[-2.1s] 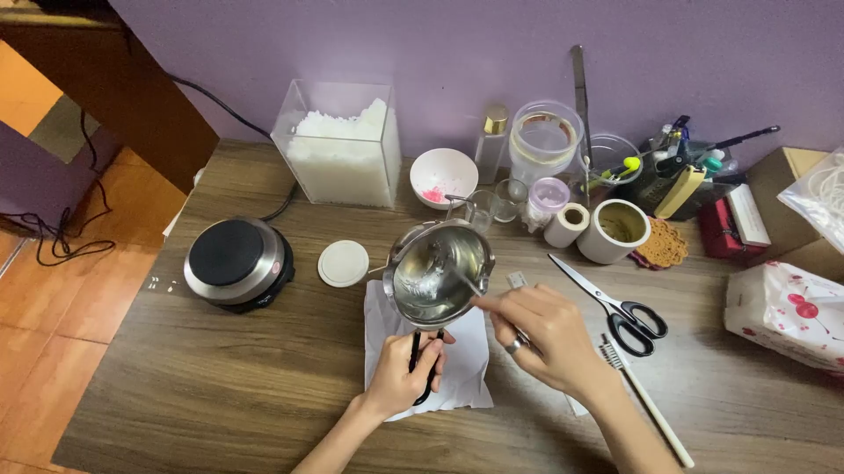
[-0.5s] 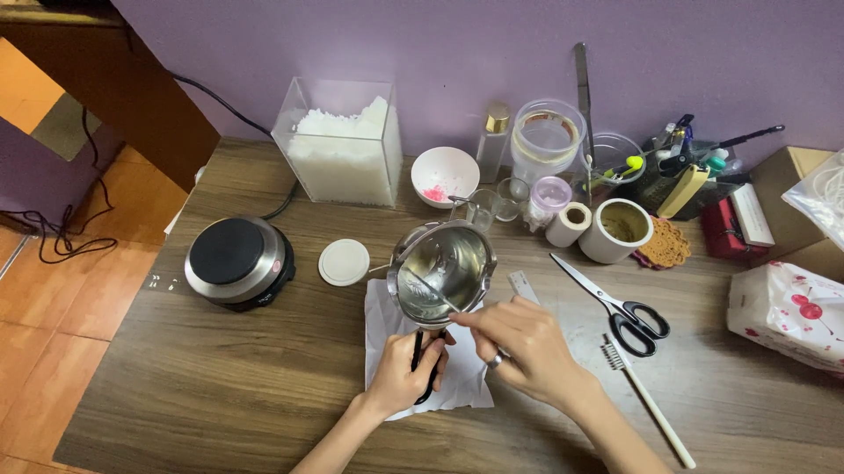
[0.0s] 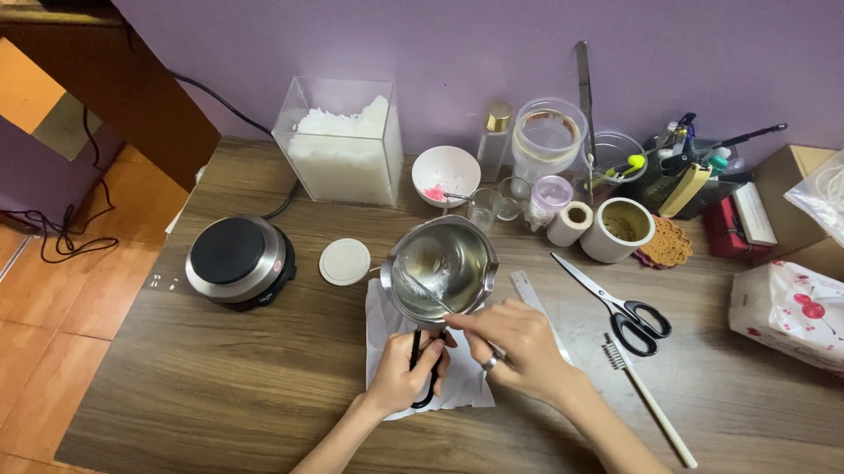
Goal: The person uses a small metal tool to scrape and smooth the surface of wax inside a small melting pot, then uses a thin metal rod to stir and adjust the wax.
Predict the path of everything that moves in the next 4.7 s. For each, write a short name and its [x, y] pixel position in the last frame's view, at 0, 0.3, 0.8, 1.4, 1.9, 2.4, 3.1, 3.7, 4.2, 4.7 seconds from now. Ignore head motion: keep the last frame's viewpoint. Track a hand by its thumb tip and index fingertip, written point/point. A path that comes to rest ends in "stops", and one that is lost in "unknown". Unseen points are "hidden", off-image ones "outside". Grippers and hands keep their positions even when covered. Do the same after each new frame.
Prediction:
thin metal stirring tool: [451, 312] [478, 295] [513, 291] [497, 310] [503, 315] [499, 320] [489, 322] [497, 329] [493, 327] [501, 326]
right hand: [475, 329]/[448, 323] [484, 310]/[465, 295] [509, 292]/[497, 292] [493, 315]/[489, 314] [499, 315]/[500, 322] [496, 320]/[499, 330] [487, 324]/[494, 334] [493, 325]/[504, 341] stops

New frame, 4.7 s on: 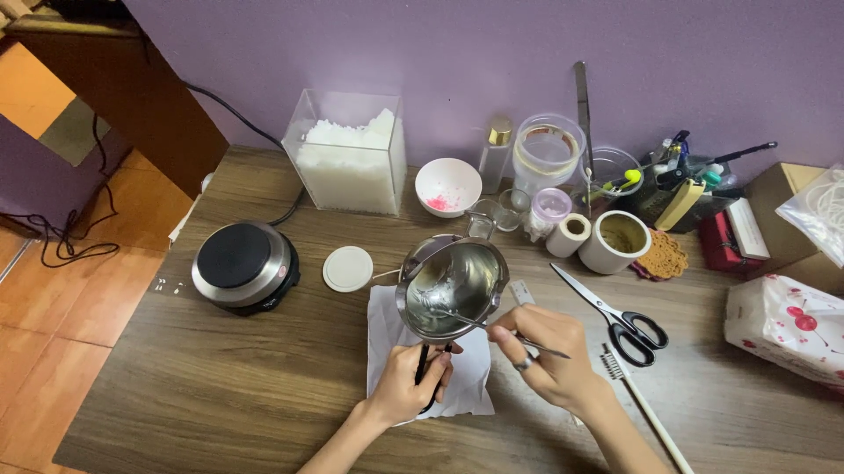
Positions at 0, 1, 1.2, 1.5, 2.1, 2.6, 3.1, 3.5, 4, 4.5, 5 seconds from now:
thin metal stirring tool: [502, 332] [496, 331] [493, 335] [493, 335] [491, 339] [488, 321] [499, 326] [492, 325] [494, 316] [508, 318] [493, 321]
right hand: [498, 331]/[502, 344] [489, 331]/[492, 339] [490, 335]/[495, 347] [494, 333]/[494, 346] [497, 336]/[482, 348] [486, 327]/[470, 325] [499, 324]/[482, 330] [490, 326]/[473, 330] [503, 317]/[482, 321] [518, 318]/[501, 329] [492, 318]/[474, 323]

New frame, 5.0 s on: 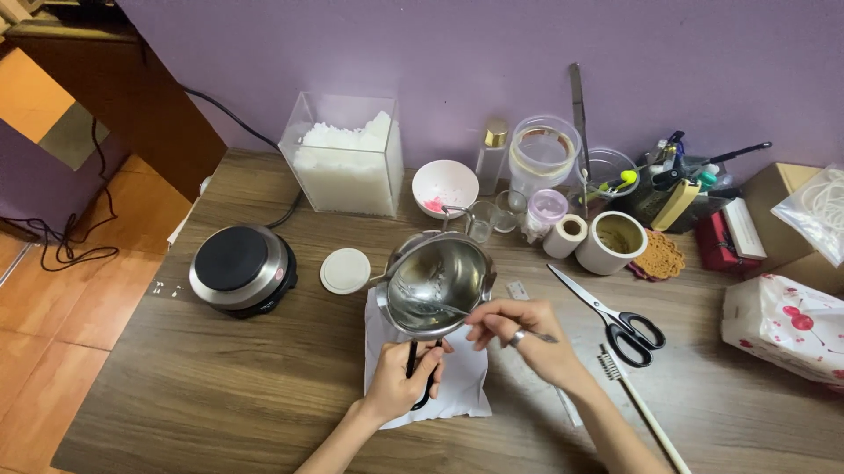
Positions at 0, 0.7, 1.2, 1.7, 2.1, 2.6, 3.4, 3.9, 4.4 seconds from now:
steel melting pot with black handle: [437, 284] [441, 286] [442, 286] [446, 287] [449, 290] [446, 288] [450, 290] stops
thin metal stirring tool: [488, 321] [482, 323] [475, 316] [489, 316] [492, 309] [492, 318] [490, 320] [488, 316] [506, 313]
right hand: [487, 318]/[469, 323] [487, 320]/[468, 327] [480, 315]/[460, 316] [484, 312]/[463, 313] [491, 308]/[471, 308] [487, 312]/[466, 317] [491, 318]/[473, 329] [490, 315]/[470, 325] [501, 310]/[483, 321]

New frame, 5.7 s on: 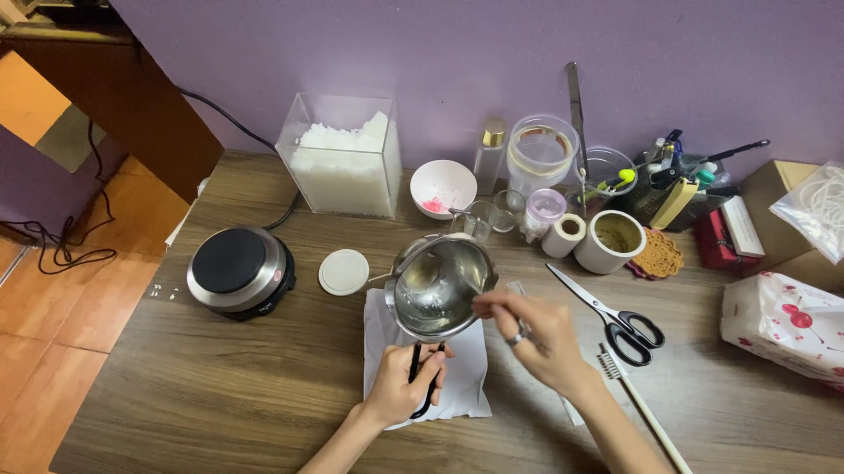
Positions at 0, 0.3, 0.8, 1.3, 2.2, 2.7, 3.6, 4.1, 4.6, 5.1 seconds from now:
steel melting pot with black handle: [440, 286] [442, 286] [446, 289] [445, 289] [436, 281] [425, 275] [412, 270] stops
thin metal stirring tool: [497, 307] [487, 328] [488, 315] [488, 309] [495, 308] [495, 292] [476, 309] [477, 296] [468, 317] [472, 309]
left hand: [441, 355]/[449, 364] [442, 353]/[450, 364] [444, 356]/[451, 368] [443, 355]/[450, 367] [437, 346]/[446, 356] [424, 340]/[438, 345] [416, 335]/[428, 347] [415, 333]/[420, 355] [411, 332]/[423, 340] [412, 332]/[418, 356]
right hand: [496, 308]/[477, 306] [489, 325]/[467, 323] [487, 315]/[469, 306] [491, 311]/[471, 307] [496, 309]/[477, 310] [499, 297]/[481, 287] [482, 312]/[464, 311] [488, 308]/[472, 300] [476, 318]/[457, 318] [479, 310]/[459, 308]

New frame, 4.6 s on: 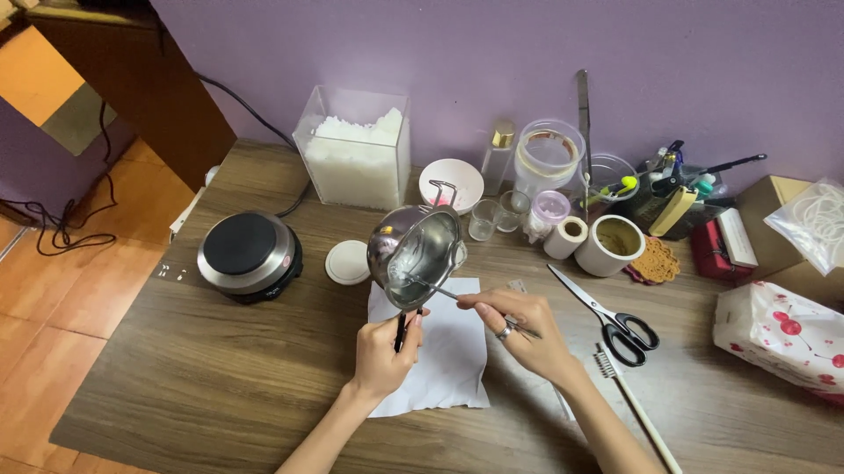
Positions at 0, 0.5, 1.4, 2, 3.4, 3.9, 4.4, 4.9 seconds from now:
thin metal stirring tool: [472, 305] [476, 298] [486, 288] [478, 306] [487, 283] [472, 301] [470, 310] [495, 286]
left hand: [415, 320]/[425, 328] [416, 320]/[420, 344] [419, 322]/[429, 334] [414, 316]/[417, 344] [416, 321]/[429, 326] [414, 317]/[420, 339] [414, 315]/[417, 344] [413, 312]/[427, 321]
right hand: [480, 306]/[461, 307] [483, 300]/[463, 298] [493, 291]/[473, 287] [480, 302]/[459, 305] [492, 287]/[474, 282] [473, 300]/[455, 299] [475, 301]/[453, 304] [513, 275]/[491, 275]

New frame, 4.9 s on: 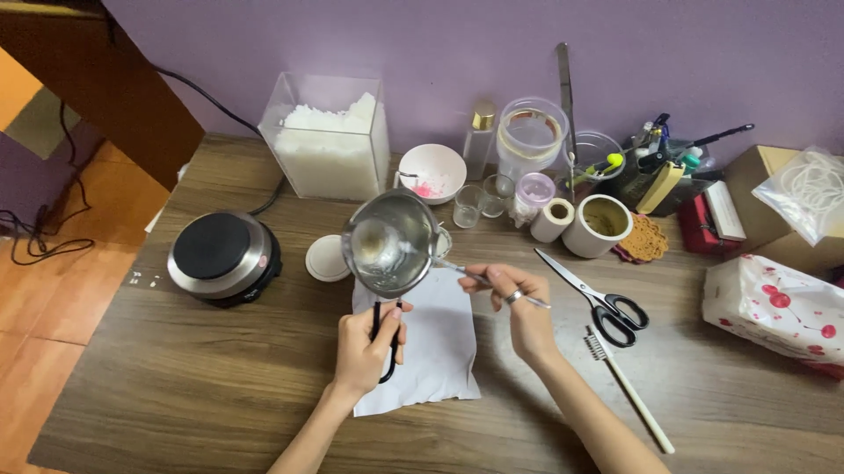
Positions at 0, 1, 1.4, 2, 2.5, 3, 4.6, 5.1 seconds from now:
steel melting pot with black handle: [389, 244] [349, 235] stops
thin metal stirring tool: [477, 276] [493, 261] [489, 266] [482, 270] [480, 269] [477, 271] [492, 268] [492, 276]
left hand: [394, 308]/[410, 316] [371, 304]/[390, 299] stops
right hand: [495, 265]/[474, 266] [496, 255]/[483, 255] [487, 261]/[479, 261] [481, 271]/[473, 270] [480, 271]/[473, 271] [477, 273]/[470, 273] [489, 267]/[482, 266] [483, 269]/[477, 270]

